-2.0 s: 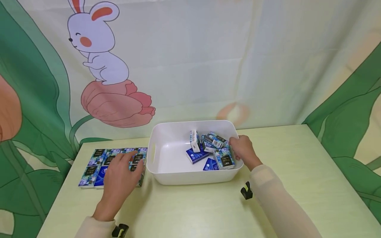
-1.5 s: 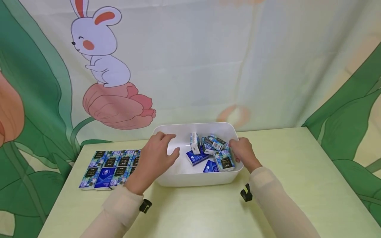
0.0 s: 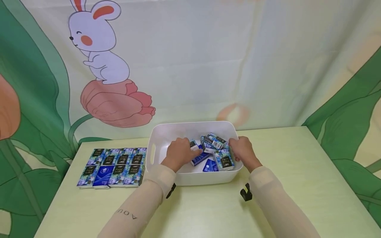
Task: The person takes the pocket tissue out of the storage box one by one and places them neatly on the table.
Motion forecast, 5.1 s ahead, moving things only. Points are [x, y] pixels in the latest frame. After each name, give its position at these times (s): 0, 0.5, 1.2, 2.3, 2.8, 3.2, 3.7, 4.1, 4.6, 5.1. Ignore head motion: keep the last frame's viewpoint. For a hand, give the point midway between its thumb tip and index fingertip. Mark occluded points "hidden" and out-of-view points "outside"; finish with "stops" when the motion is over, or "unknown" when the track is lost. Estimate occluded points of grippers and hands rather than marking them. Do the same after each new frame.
floral tissue pack: [193, 145] [191, 147] [170, 155] [96, 203] [83, 202] [83, 199] [79, 200] stops
left hand: [190, 147] [185, 148] [166, 152] [101, 199] [88, 197] [90, 192] [122, 164] [152, 149] [181, 146] [192, 150]

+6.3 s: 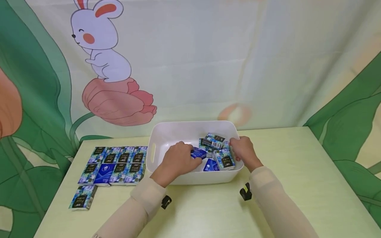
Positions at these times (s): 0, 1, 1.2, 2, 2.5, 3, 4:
dark blue tissue pack: [198, 153] [128, 171] [114, 182] [99, 197] [103, 192] [96, 195] [96, 195]
left hand: [191, 153] [130, 167] [119, 176] [104, 193] [113, 181] [148, 156] [196, 148]

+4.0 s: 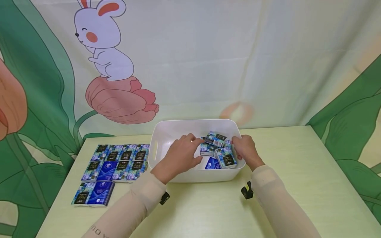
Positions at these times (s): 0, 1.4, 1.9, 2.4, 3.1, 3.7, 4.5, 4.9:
floral tissue pack: [227, 157] [217, 151] [195, 144] [150, 157] [117, 187] stops
left hand: [197, 146] [209, 150] [191, 143] [154, 152] [122, 180] [123, 182] [178, 147] [198, 152]

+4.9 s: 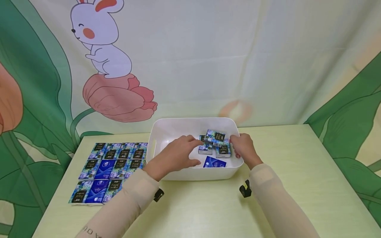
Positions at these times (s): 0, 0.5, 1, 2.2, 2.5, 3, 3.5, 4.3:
dark blue tissue pack: [214, 163] [214, 163] [214, 163] [151, 154] [139, 172] [129, 194] [132, 190] [131, 191]
left hand: [197, 150] [206, 158] [205, 158] [149, 155] [139, 169] [130, 191] [132, 188] [160, 154]

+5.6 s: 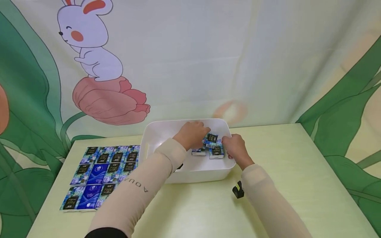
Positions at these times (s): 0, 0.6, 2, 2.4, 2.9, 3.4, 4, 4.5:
floral tissue pack: [210, 139] [211, 141] [103, 167] [63, 203] [63, 223] stops
left hand: [200, 136] [201, 137] [110, 162] [73, 196] [71, 218] [91, 187] [150, 148] [176, 136]

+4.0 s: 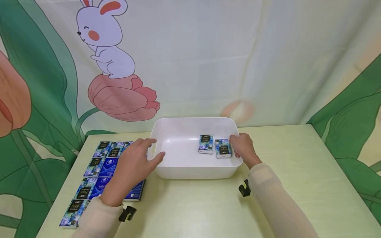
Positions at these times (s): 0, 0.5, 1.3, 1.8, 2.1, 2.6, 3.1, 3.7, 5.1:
floral tissue pack: [205, 144] [205, 144] [205, 144] [207, 147] [209, 144] [206, 130] [181, 130] [135, 152] [96, 207]
left hand: [159, 145] [185, 134] [200, 131] [203, 140] [203, 143] [198, 134] [177, 131] [136, 147] [104, 197]

